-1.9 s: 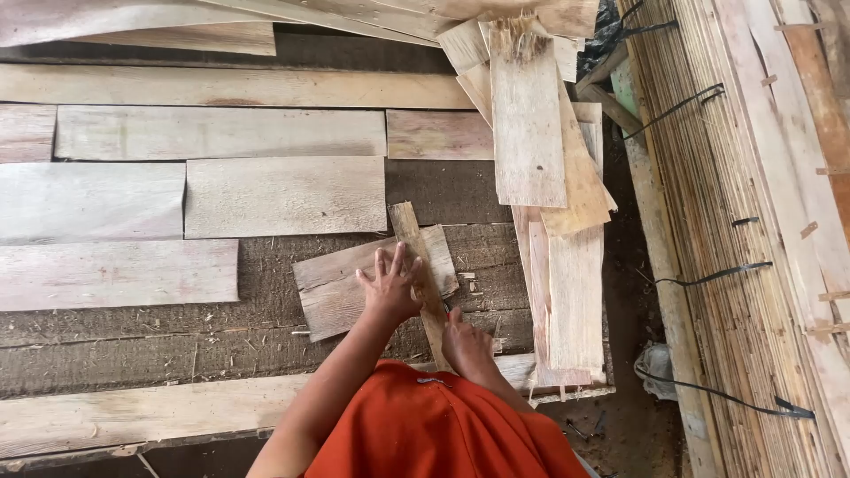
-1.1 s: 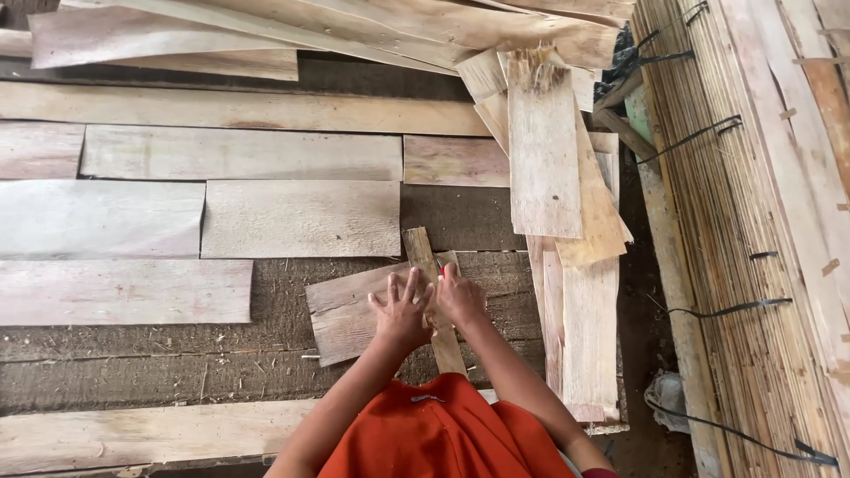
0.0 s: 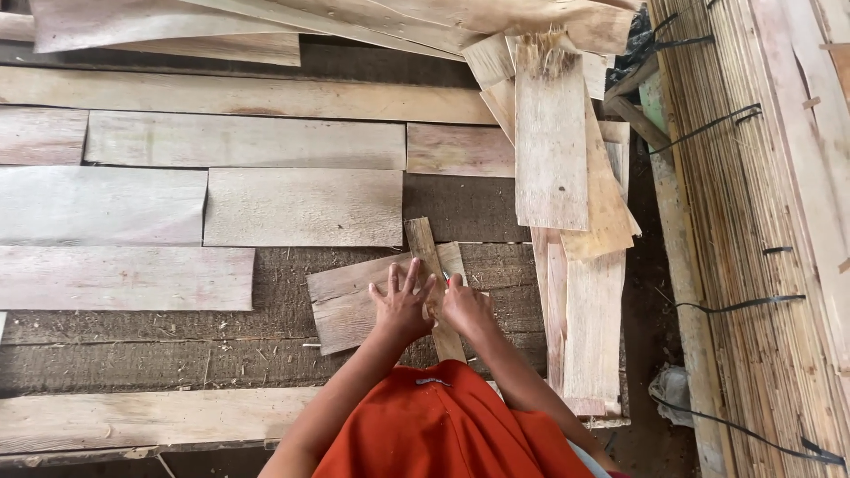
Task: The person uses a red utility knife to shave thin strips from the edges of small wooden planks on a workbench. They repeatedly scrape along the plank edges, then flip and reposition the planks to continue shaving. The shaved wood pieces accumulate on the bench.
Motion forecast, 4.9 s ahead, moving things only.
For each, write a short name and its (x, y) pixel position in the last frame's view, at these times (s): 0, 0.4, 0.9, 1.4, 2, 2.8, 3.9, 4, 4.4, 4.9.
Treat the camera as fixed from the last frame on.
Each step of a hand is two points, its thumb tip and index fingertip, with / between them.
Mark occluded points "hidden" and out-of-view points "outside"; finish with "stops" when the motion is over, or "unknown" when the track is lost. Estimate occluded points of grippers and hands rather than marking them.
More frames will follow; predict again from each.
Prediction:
red utility knife: (449, 284) (454, 310) (465, 342) (446, 262) (449, 284) (451, 278) (452, 303) (453, 309) (461, 330) (453, 300)
right hand: (448, 296)/(453, 294) (452, 323)/(461, 309) (464, 354)/(472, 344) (441, 275)/(450, 267) (448, 297)/(453, 294) (448, 288)/(455, 281) (449, 313)/(454, 305) (452, 318)/(458, 309) (457, 342)/(466, 329) (448, 309)/(454, 305)

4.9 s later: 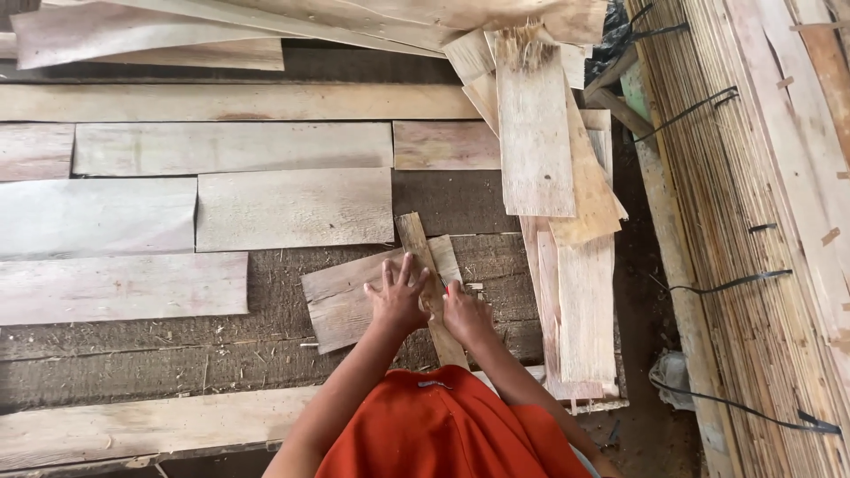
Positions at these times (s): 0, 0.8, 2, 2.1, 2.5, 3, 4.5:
red utility knife: (446, 292) (443, 288) (490, 312) (491, 304) (497, 312) stops
narrow wooden straightedge: (432, 291) (432, 291) (432, 291) (432, 291) (454, 268) (468, 266) (468, 266)
left hand: (427, 318)/(427, 276) (429, 317)/(426, 274) (428, 320)/(426, 276) (427, 320)/(426, 277) (418, 317)/(415, 276) (329, 328)/(309, 301) (306, 294)/(296, 275)
right hand: (442, 300)/(448, 297) (442, 300)/(447, 299) (482, 316)/(491, 311) (487, 307)/(499, 299) (450, 324)/(460, 305) (430, 307)/(431, 287) (402, 327)/(404, 314)

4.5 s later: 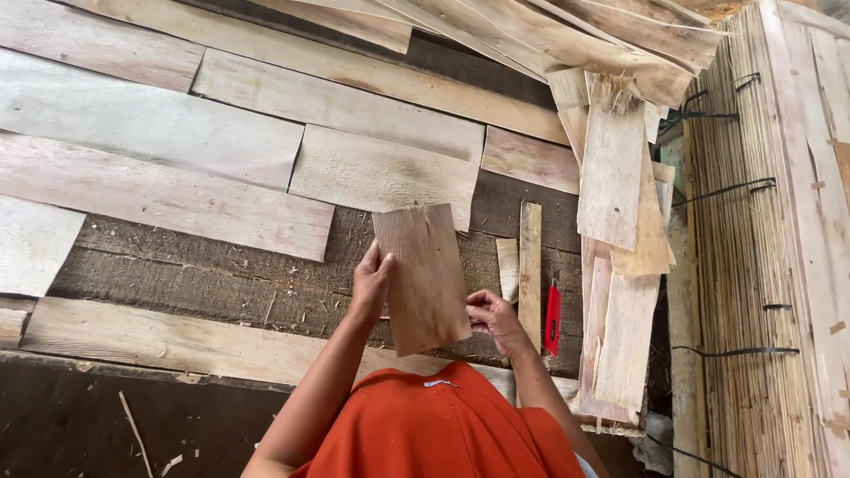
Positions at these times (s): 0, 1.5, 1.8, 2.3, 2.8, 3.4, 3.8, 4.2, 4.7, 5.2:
red utility knife: (552, 317) (560, 301) (523, 285) (499, 273) (496, 271) (495, 276) (499, 271) (500, 272) (510, 295) (507, 277)
left hand: (389, 256)/(378, 238) (481, 317)/(480, 269) (483, 310)/(479, 266) (477, 307)/(474, 263) (478, 294)/(479, 261) stops
right hand: (467, 309)/(468, 298) (545, 307)/(562, 293) (513, 290)/(512, 288) (488, 283)/(495, 275) (485, 281)/(493, 273) (489, 295)/(492, 285) (488, 282)/(493, 276) (488, 279)/(493, 274) (499, 284)/(501, 282) (490, 275)/(493, 275)

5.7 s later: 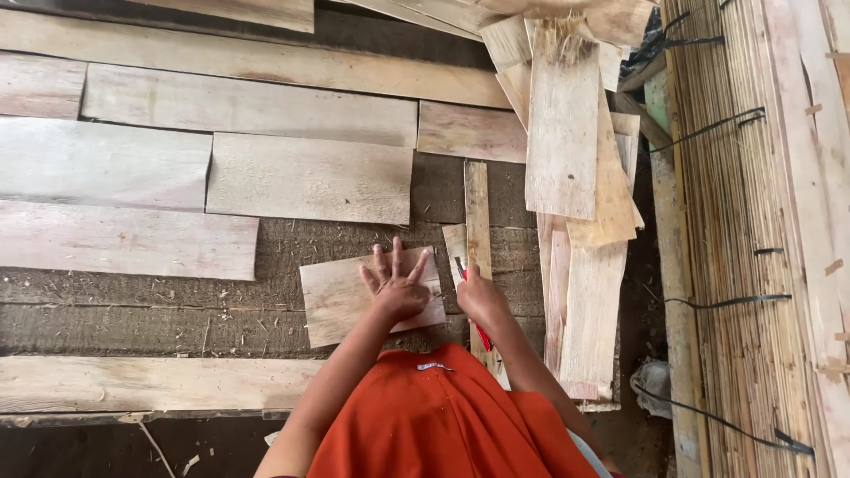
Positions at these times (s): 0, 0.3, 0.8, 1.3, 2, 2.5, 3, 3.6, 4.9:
red utility knife: (471, 300) (447, 294) (454, 307) (462, 320) (490, 300) (476, 309) (500, 276) (507, 276) (471, 323)
narrow wooden straightedge: (478, 252) (478, 252) (478, 252) (439, 254) (468, 261) (456, 271) (458, 283) (458, 283) (456, 271)
small rectangular veneer plank: (372, 296) (370, 297) (369, 294) (364, 296) (403, 280) (392, 277) stops
small veneer offcut: (454, 250) (454, 250) (454, 250) (454, 250) (454, 250) (454, 250) (454, 250) (503, 250) (506, 252)
left hand: (431, 297)/(427, 253) (429, 299)/(424, 254) (414, 295)/(407, 249) (403, 265)/(403, 253) (440, 286)/(443, 254) (446, 310)/(448, 260) (450, 302)/(451, 260) stops
right hand: (463, 286)/(465, 284) (442, 301)/(449, 294) (463, 309)/(486, 296) (438, 311)/(444, 295) (475, 321)/(491, 293) (459, 335)/(476, 305) (490, 282)/(502, 271) (497, 283)/(510, 277) (457, 340)/(476, 311)

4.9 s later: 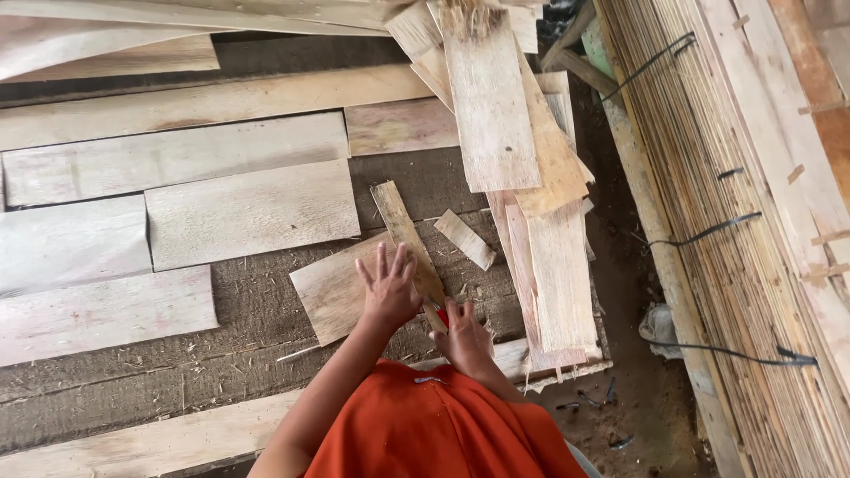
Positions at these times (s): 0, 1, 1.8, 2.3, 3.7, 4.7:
red utility knife: (445, 316) (451, 280) (452, 272) (452, 258) (419, 238) (437, 273)
right hand: (435, 336)/(448, 303) (446, 294)/(451, 280) (439, 277)/(447, 272) (442, 278)/(450, 260) (415, 249)/(424, 236) (443, 292)/(444, 274)

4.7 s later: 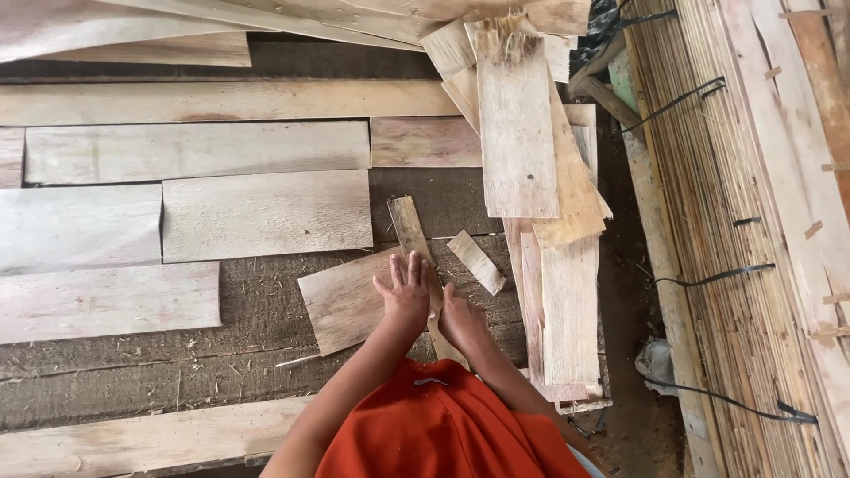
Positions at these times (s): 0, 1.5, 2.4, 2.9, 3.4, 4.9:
red utility knife: (445, 292) (432, 258) (433, 266) (433, 258) (434, 263) (450, 303)
right hand: (449, 313)/(452, 294) (429, 267)/(434, 259) (431, 280)/(436, 267) (432, 268)/(437, 261) (426, 275)/(437, 264) (454, 325)/(457, 313)

